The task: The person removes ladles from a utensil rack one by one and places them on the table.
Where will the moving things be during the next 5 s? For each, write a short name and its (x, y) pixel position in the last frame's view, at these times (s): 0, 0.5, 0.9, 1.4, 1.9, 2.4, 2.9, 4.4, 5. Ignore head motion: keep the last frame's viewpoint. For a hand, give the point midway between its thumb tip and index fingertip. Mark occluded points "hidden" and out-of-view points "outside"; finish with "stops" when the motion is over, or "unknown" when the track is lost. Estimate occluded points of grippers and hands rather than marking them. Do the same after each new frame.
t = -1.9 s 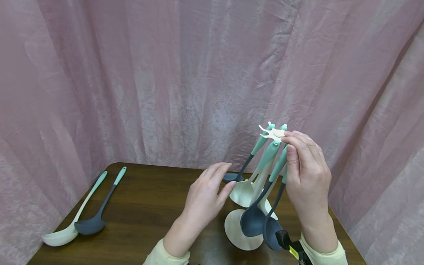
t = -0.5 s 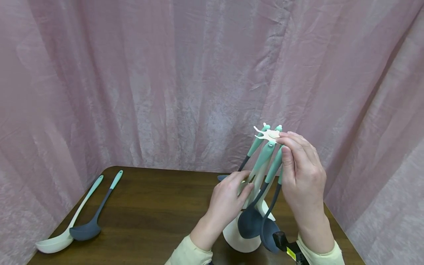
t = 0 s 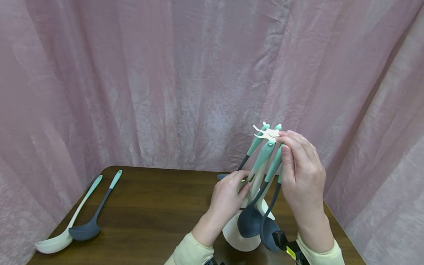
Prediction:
white ladle with mint handle: (250, 175) (250, 175) (250, 175) (248, 177) (247, 178) (244, 180) (244, 181) (236, 179) (219, 178)
left hand: (249, 180) (249, 180) (248, 180) (246, 182) (244, 184) (243, 186) (242, 187) (234, 186) (218, 186)

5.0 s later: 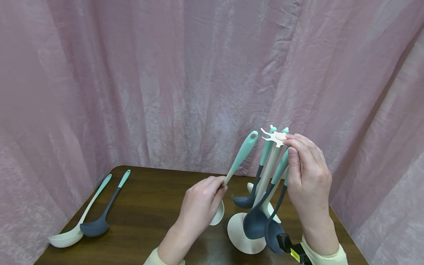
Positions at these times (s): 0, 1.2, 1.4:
white ladle with mint handle: (227, 180) (198, 180) (193, 179)
left hand: (225, 187) (196, 185) (192, 185)

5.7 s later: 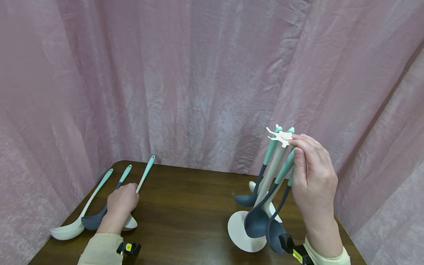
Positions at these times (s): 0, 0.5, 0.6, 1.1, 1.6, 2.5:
left hand: (135, 191) (131, 194) (131, 196) (129, 198) (129, 198) (137, 188)

